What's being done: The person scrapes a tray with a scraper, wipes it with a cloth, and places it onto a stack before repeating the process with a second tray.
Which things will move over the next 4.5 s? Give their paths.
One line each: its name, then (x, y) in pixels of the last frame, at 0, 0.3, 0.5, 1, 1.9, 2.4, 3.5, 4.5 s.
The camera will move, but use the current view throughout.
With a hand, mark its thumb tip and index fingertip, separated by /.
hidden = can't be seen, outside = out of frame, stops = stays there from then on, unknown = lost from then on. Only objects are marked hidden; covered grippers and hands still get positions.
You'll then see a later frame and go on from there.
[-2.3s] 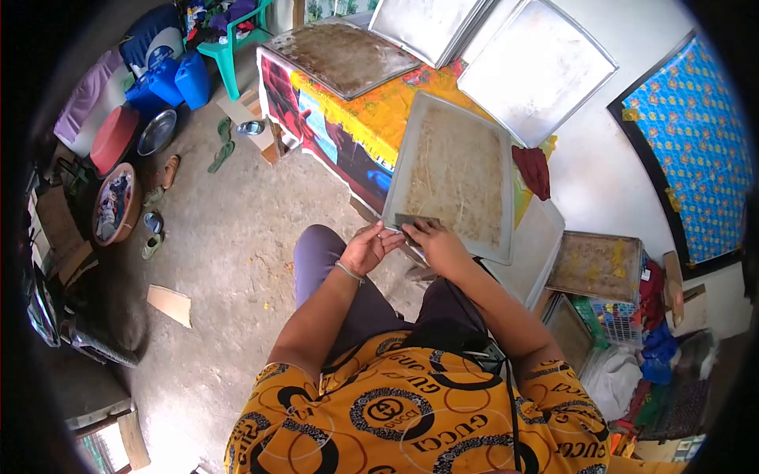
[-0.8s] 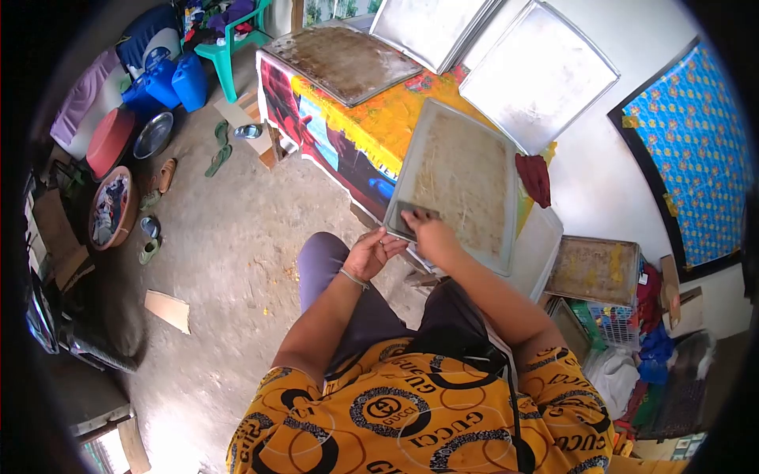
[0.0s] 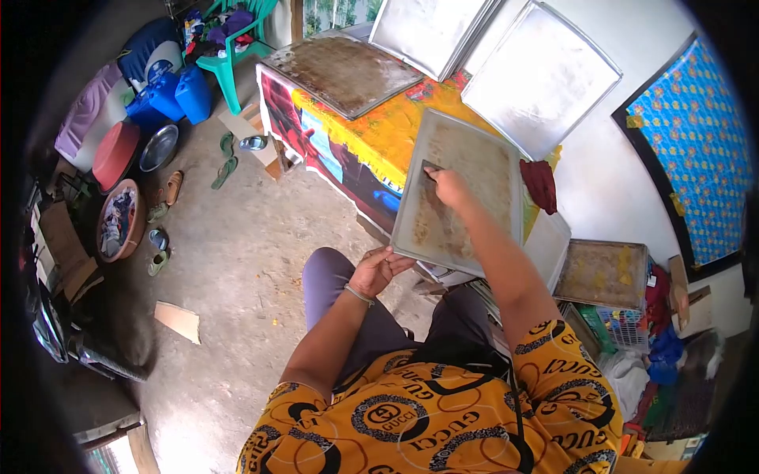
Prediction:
dark flat scraper: (435, 179) (424, 226) (422, 260) (417, 259) (415, 257) (418, 247) (426, 186) (435, 217)
right hand: (432, 177)/(425, 172) (433, 235)/(418, 220) (436, 274)/(417, 257) (425, 284)/(413, 258) (423, 286)/(408, 257) (422, 275)/(409, 245) (426, 189)/(419, 176) (444, 230)/(428, 214)

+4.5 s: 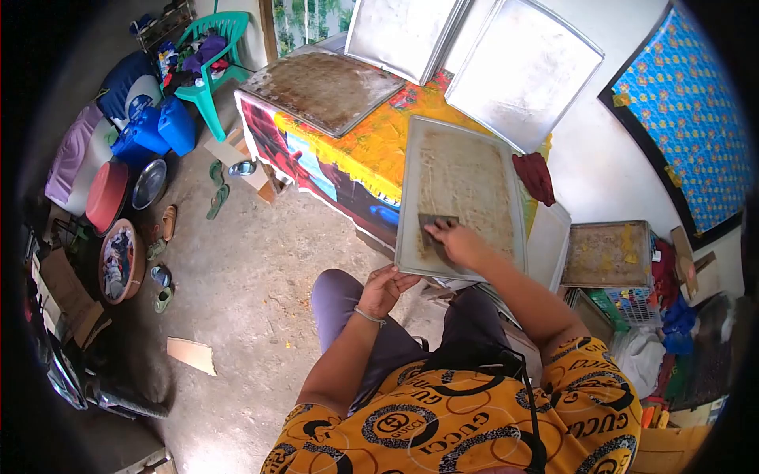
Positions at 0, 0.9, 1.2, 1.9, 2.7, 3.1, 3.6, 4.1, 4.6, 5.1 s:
stained metal baking tray: (463, 194) (463, 200) (433, 201) (434, 208) (453, 202) (448, 198) (445, 199) (440, 195) (438, 193) (444, 196)
dark flat scraper: (435, 228) (483, 241) (502, 259) (507, 271) (515, 271) (486, 276) (469, 269) (472, 235) (476, 224) (464, 268)
left hand: (395, 268)/(409, 263) (439, 273)/(452, 278) (373, 255)/(381, 252) (364, 274)/(369, 269) (445, 265)/(452, 267) (452, 262)/(459, 265) (449, 265)/(456, 268) stops
right hand: (446, 240)/(428, 226) (493, 253)/(476, 234) (511, 268)/(498, 251) (517, 281)/(505, 265) (522, 288)/(513, 266) (495, 288)/(483, 272) (481, 284)/(466, 265) (479, 245)/(467, 226) (489, 231)/(475, 211) (473, 286)/(461, 265)

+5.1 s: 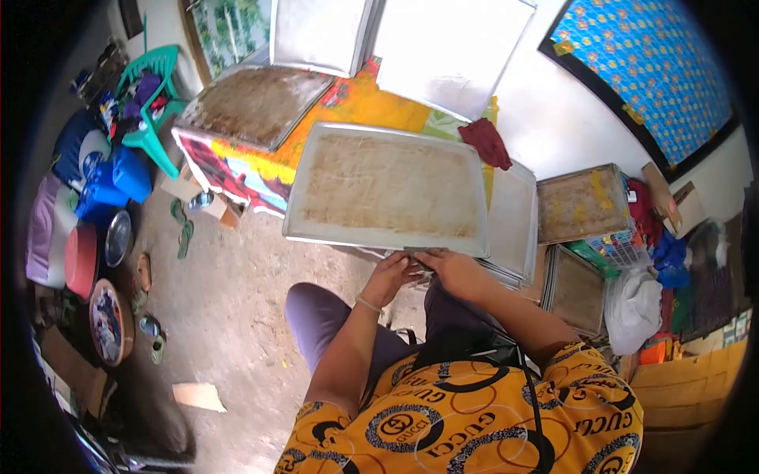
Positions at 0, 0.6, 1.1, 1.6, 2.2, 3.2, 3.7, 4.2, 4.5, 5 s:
dark flat scraper: (423, 255) (424, 258) (416, 254) (418, 201) (429, 205) (441, 230) stops
left hand: (407, 259)/(415, 255) (405, 257)/(414, 254) (402, 258)/(410, 254) (405, 262)/(418, 255) (375, 261)/(380, 257) (401, 281)/(400, 276) (404, 284)/(402, 277) (405, 284)/(402, 279) (402, 285)/(398, 278) (403, 284)/(397, 286)
right hand: (437, 271)/(419, 253) (439, 275)/(421, 257) (431, 271)/(413, 254) (418, 203)/(414, 200) (433, 213)/(418, 201) (448, 251)/(431, 230) stops

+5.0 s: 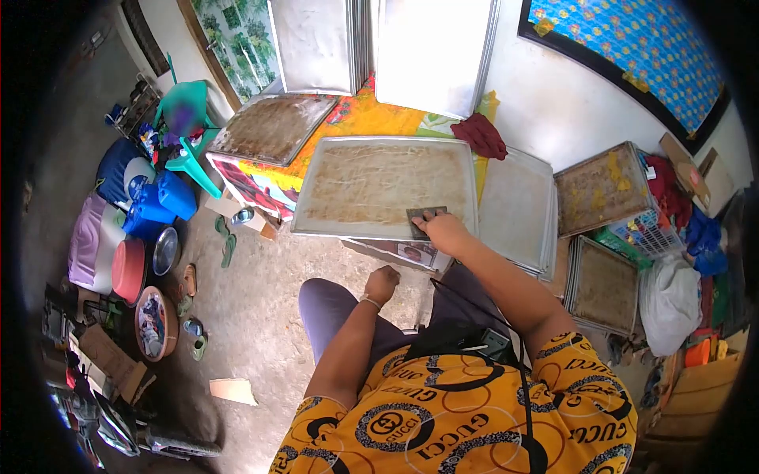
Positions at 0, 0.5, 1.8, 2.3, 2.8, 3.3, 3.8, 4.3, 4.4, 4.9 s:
left hand: (400, 275)/(397, 277) (392, 270)/(391, 269) (401, 288)/(396, 291) (407, 292)/(401, 294) (407, 295)/(400, 294) (407, 302)/(401, 291) (406, 303)/(399, 293) (405, 298)/(400, 289) (406, 282)/(400, 277) (379, 232)/(385, 205)

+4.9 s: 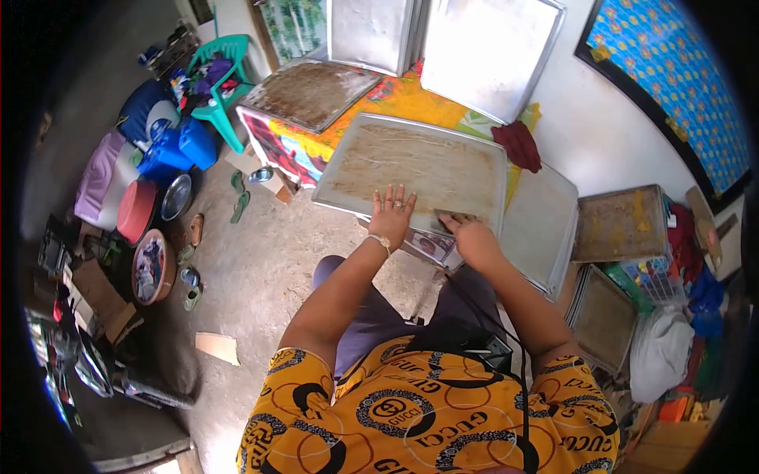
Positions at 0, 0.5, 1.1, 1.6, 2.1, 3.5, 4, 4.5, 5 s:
dark flat scraper: (451, 220) (469, 250) (472, 221) (476, 197) (475, 176) (456, 197) (448, 195) (445, 155) (454, 222)
right hand: (456, 234)/(445, 216) (473, 268)/(463, 247) (475, 234)/(467, 215) (475, 207)/(469, 195) (477, 182)/(469, 174) (462, 204)/(452, 194) (452, 200)/(444, 194) (448, 163)/(443, 163) (463, 226)/(448, 214)

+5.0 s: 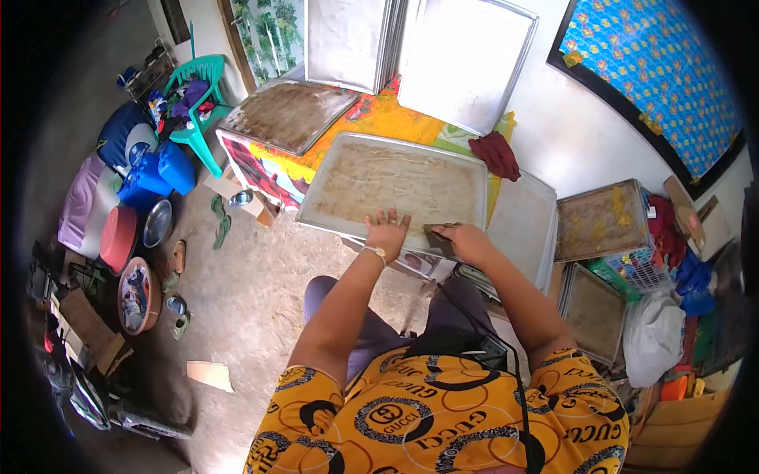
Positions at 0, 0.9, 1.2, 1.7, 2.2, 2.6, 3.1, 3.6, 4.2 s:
dark flat scraper: (440, 236) (466, 233) (455, 254) (449, 251) (453, 247) (449, 229) (440, 210) (435, 192) (433, 187)
left hand: (395, 239)/(407, 213) (416, 263)/(421, 235) (402, 249)/(414, 224) (410, 247)/(418, 225) stops
right hand: (449, 239)/(434, 229) (480, 247)/(462, 230) (468, 268)/(450, 254) (465, 264)/(445, 251) (467, 262)/(447, 246) (461, 243)/(444, 229) (453, 226)/(435, 211) (446, 203)/(429, 192) (443, 196)/(425, 184)

